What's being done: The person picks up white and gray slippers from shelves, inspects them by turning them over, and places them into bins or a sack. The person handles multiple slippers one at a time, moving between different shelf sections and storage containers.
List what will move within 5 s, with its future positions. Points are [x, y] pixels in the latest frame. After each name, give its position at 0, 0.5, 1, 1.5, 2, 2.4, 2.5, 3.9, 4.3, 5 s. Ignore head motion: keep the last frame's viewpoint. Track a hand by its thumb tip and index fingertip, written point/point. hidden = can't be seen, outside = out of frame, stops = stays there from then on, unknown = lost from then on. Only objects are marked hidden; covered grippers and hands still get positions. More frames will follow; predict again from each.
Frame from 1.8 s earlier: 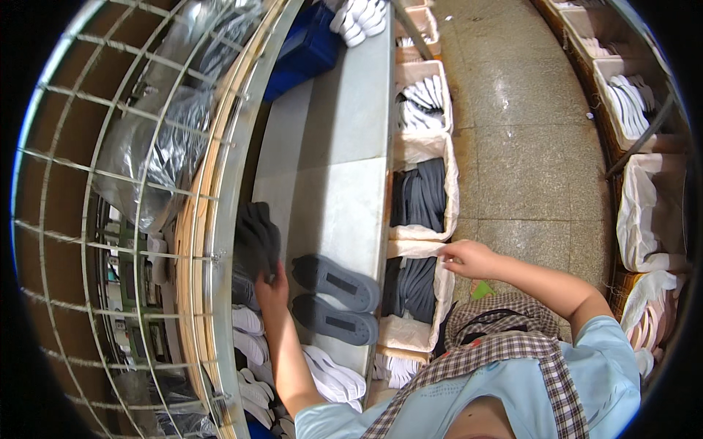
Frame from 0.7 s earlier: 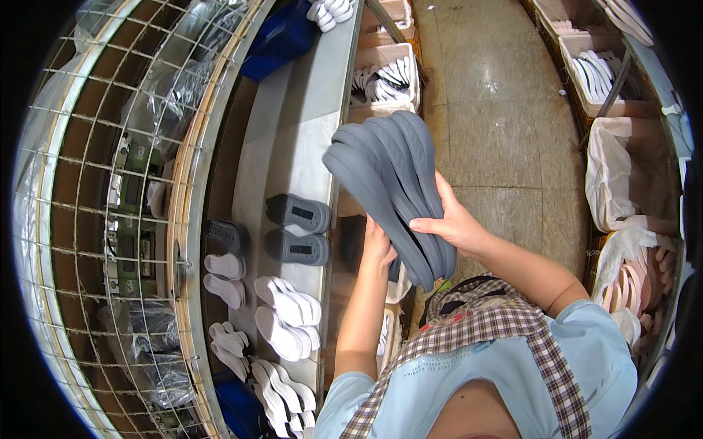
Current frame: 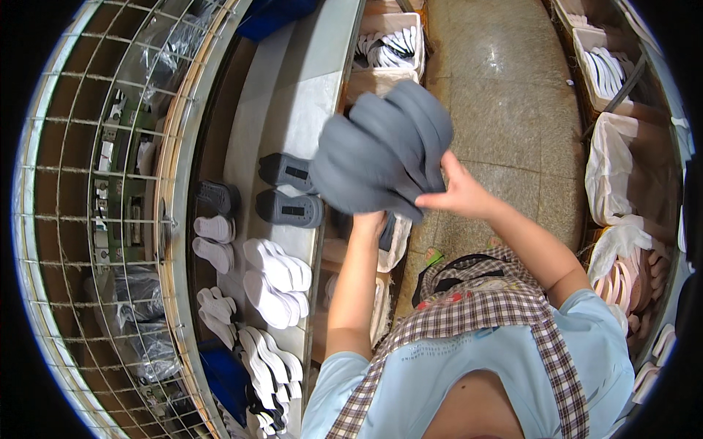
stack of gray slipper soles: [384, 154] [409, 192] [406, 200] [400, 206] [275, 178] [284, 166] stops
stack of gray slipper soles: [218, 198] [218, 198] [218, 198] [218, 198] [218, 198] [218, 198] [218, 198] [228, 240] [311, 263] [375, 201]
left hand: [382, 172]/[381, 158] [381, 187]/[396, 177] [389, 206]/[403, 195] [390, 210]/[398, 194] [262, 173]/[277, 160] [265, 163]/[279, 161] [263, 164]/[274, 163] [247, 293]/[251, 283] [353, 330]/[332, 308] [368, 217]/[367, 200]
right hand: [421, 197]/[424, 142] [444, 199]/[437, 171] [441, 218]/[433, 176] unknown

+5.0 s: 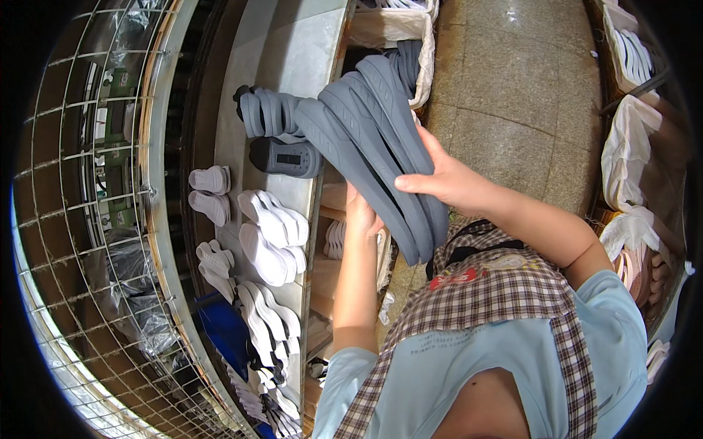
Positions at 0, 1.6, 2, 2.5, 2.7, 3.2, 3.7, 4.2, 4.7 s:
stack of gray slipper soles: [271, 113] [271, 113] [271, 113] [271, 113] [271, 113] [271, 113] [277, 114] [295, 102] [302, 99]
stack of gray slipper soles: [379, 156] [407, 168] [410, 170] [415, 178] [400, 186] [270, 170] [280, 161] [286, 153] [304, 154]
left hand: [370, 170]/[370, 150] [386, 181]/[391, 165] [391, 176]/[398, 161] [404, 184]/[404, 169] [386, 190]/[391, 173] [253, 179]/[266, 167] [259, 163]/[281, 153] [280, 159]/[297, 181] [255, 153]/[254, 161]
right hand: [400, 176]/[401, 126] [452, 185]/[435, 149] [453, 200]/[436, 146] [456, 202]/[436, 153] [444, 198]/[420, 165] [375, 109]/[370, 110] [274, 84]/[281, 103] [288, 72]/[296, 85] [247, 95]/[245, 90]

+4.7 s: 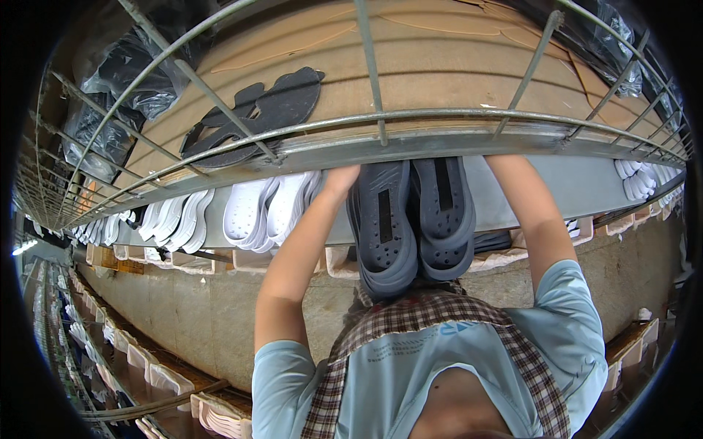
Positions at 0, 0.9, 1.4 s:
stack of gray slipper soles: [445, 209] [461, 227] [440, 284]
stack of gray slipper soles: [383, 225] [400, 239] [354, 312]
left hand: [367, 148]/[354, 139] [391, 183]/[380, 174] [324, 272]/[321, 246]
right hand: [439, 120]/[441, 105] [443, 179]/[428, 168] [443, 232]/[428, 223]

